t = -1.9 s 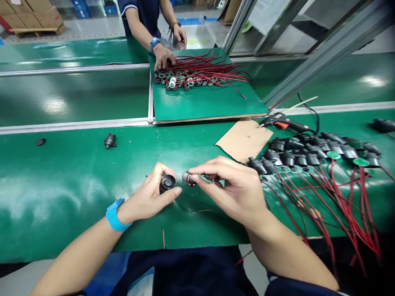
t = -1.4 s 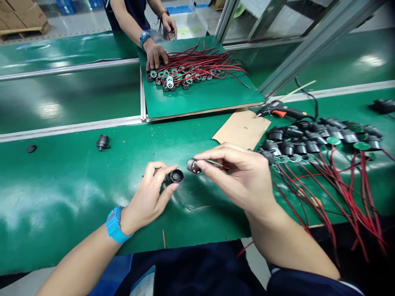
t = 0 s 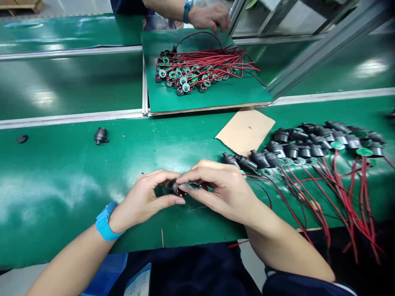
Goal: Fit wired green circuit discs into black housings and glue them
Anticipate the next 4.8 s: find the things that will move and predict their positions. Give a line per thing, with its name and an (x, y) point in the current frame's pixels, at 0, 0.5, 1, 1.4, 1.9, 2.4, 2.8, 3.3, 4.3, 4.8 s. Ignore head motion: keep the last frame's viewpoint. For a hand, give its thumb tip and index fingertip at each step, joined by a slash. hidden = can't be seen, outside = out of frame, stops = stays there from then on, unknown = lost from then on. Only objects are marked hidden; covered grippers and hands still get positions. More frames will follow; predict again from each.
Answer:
black cylindrical housing: (171, 187) (180, 194) (177, 190) (174, 182) (175, 180) (218, 170) (214, 164) stops
black cylindrical housing: (101, 136) (101, 136) (101, 136) (101, 136) (101, 136) (101, 136) (101, 133) (120, 140) (158, 194) (155, 188)
wired green circuit disc with socket: (181, 189) (184, 189) (182, 179) (183, 171) (182, 173) (225, 173) (227, 173) (227, 173) hidden hidden
wired green circuit disc with socket: hidden hidden hidden hidden hidden hidden hidden (170, 91) (179, 202) (168, 193)
left hand: (185, 201)/(184, 182) (187, 207)/(187, 189) (181, 201)/(184, 184) (177, 189)/(182, 175) (175, 189)/(181, 177) (215, 175)/(221, 158) (113, 133)/(98, 120) (123, 145)/(120, 135) (185, 217)/(177, 194) (180, 227)/(169, 190)
right hand: (185, 187)/(177, 183) (187, 182)/(176, 176) (189, 186)/(177, 170) (179, 181)/(170, 168) (177, 187)/(175, 171) (255, 196)/(248, 181) (205, 102)/(200, 95) (173, 88)/(170, 87) (189, 198)/(183, 196) (185, 196)/(169, 197)

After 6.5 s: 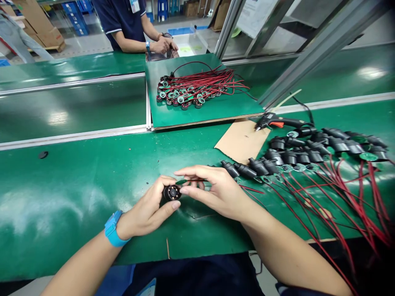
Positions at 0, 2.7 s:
black cylindrical housing: (172, 193) (206, 173)
wired green circuit disc with socket: (181, 184) (215, 183)
left hand: (178, 204)/(180, 189) (202, 180)/(203, 164)

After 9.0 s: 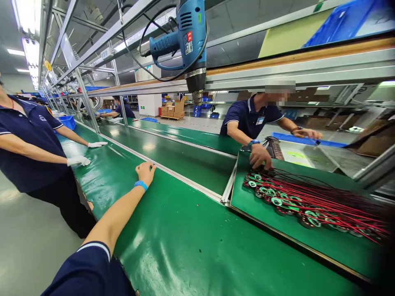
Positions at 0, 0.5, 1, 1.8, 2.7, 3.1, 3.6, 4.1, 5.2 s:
tan cardboard piece: hidden outside outside outside outside (327, 295) outside (320, 292) (320, 292)
left hand: (155, 168)/(152, 163) (172, 186)/(171, 181) (189, 203)/(190, 204) outside outside outside outside/(318, 290) outside outside

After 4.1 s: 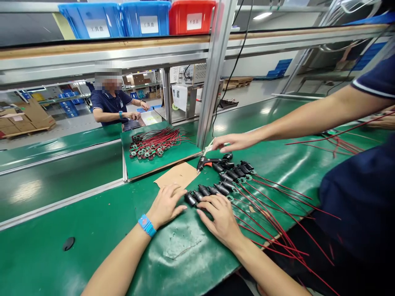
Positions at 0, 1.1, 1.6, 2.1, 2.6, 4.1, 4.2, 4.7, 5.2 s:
black cylindrical housing: (190, 199) (195, 194) (172, 205) (143, 216) (130, 210) hidden (124, 207) (136, 204) (138, 203)
wired green circuit disc with socket: hidden hidden (177, 206) (155, 219) (152, 216) (152, 216) (153, 216) (153, 217) (157, 212)
black hot glue gun with orange trigger: (206, 161) (204, 162) (205, 163) (205, 155) (182, 185) (185, 209) (185, 192) (188, 171) (188, 170)
left hand: (187, 209)/(187, 193) (195, 210)/(198, 200) (184, 214)/(180, 205) (162, 217)/(159, 220) (148, 211)/(155, 225) (147, 213)/(144, 229) (146, 213)/(144, 229) (149, 211)/(154, 227) (160, 224)/(162, 220)
right hand: (200, 210)/(197, 207) (207, 164)/(208, 159) (207, 165)/(208, 160) (204, 161)/(207, 153) (177, 189)/(181, 182) (179, 199)/(176, 195) (181, 191)/(182, 186) (184, 179)/(188, 168) (162, 210)/(161, 209)

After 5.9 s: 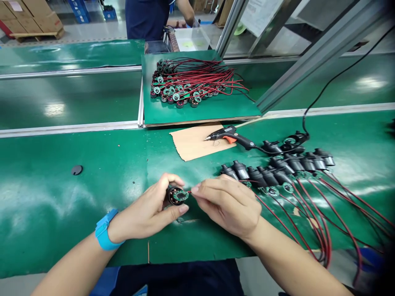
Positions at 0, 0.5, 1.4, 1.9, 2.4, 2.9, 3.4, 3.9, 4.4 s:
black cylindrical housing: (228, 173) (228, 173) (228, 173) (228, 173) (228, 173) (227, 181) (198, 189) (191, 184) (191, 184)
black cylindrical housing: (174, 194) (179, 195) (173, 192) (255, 183) (381, 170) (374, 164) (369, 160) stops
wired green circuit disc with socket: (240, 185) (240, 185) (240, 185) (240, 185) (240, 185) (237, 184) (211, 185) (206, 179) (206, 178)
wired green circuit disc with socket: (181, 195) (181, 195) (174, 189) (264, 187) outside (392, 170) (380, 163) stops
black hot glue gun with orange trigger: (228, 133) (228, 133) (228, 133) (228, 133) (228, 133) (228, 133) (228, 132) (250, 145) (247, 155)
left hand: (186, 206)/(185, 190) (185, 206)/(195, 191) (176, 191)/(181, 195) (180, 199)/(188, 196) (206, 208)/(216, 188) (226, 184)/(229, 180) (213, 191)/(207, 182) (209, 185)/(200, 176) (210, 186)/(200, 177)
right hand: (197, 192)/(192, 192) (205, 197)/(194, 195) (187, 196)/(186, 195) (187, 207)/(177, 191) (394, 185)/outside (330, 142)/(334, 136) (233, 142)/(238, 138) (246, 159)/(255, 144) (249, 163)/(255, 151)

